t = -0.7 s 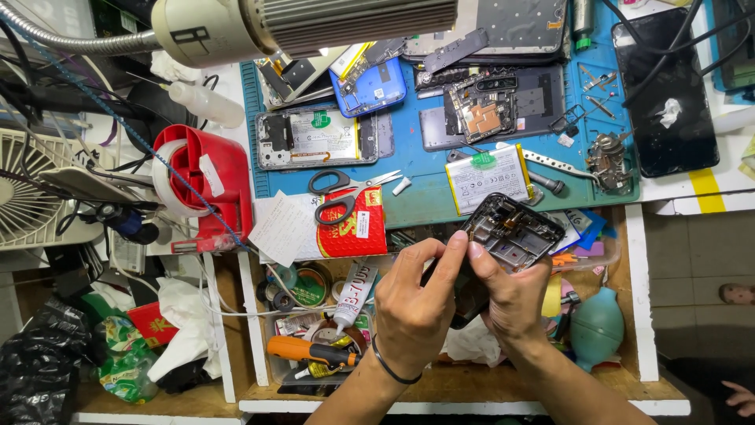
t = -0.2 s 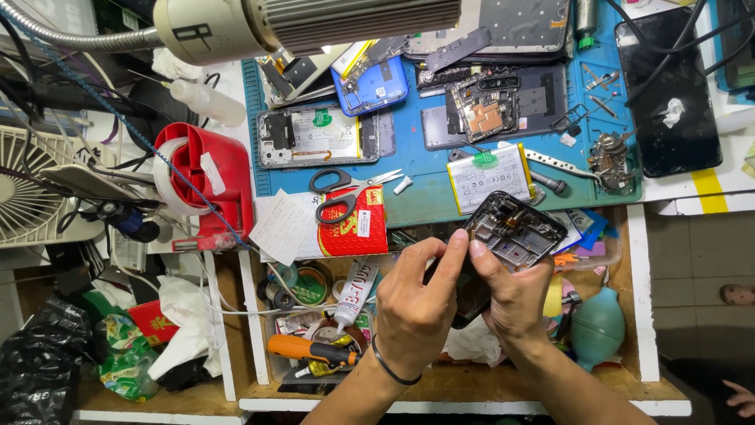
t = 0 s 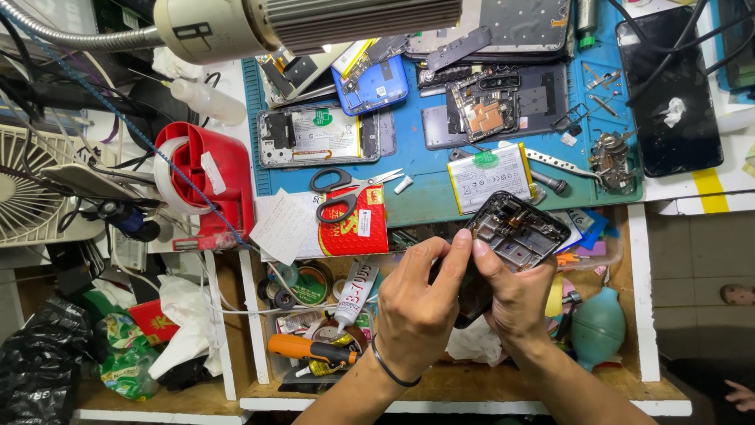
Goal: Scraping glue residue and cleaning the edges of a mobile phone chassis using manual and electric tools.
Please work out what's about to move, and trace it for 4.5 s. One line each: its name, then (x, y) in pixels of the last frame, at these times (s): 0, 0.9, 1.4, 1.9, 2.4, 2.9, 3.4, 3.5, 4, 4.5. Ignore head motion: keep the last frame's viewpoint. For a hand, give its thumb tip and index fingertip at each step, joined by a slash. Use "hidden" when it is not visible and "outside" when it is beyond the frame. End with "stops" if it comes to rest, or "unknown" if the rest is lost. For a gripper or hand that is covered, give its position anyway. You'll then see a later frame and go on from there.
open black phone chassis: (499, 255) (497, 255) (493, 254) (489, 258) (482, 258) (479, 252) (478, 258) stops
left hand: (456, 254)/(463, 233) (440, 249)/(460, 228) (437, 247)/(457, 225) (442, 253)/(449, 234) (440, 246)/(443, 226) (435, 242)/(434, 225) (415, 246)/(426, 238) (427, 251)/(432, 238) (444, 257)/(461, 235) (439, 254)/(452, 236)
right hand: (472, 241)/(482, 230) (473, 239)/(486, 222) (473, 240)/(487, 217) (480, 242)/(484, 221) (480, 237)/(479, 248) (482, 234)/(485, 210) (475, 240)/(477, 220) (473, 242)/(474, 226) (471, 241)/(475, 216) (470, 235)/(476, 211)

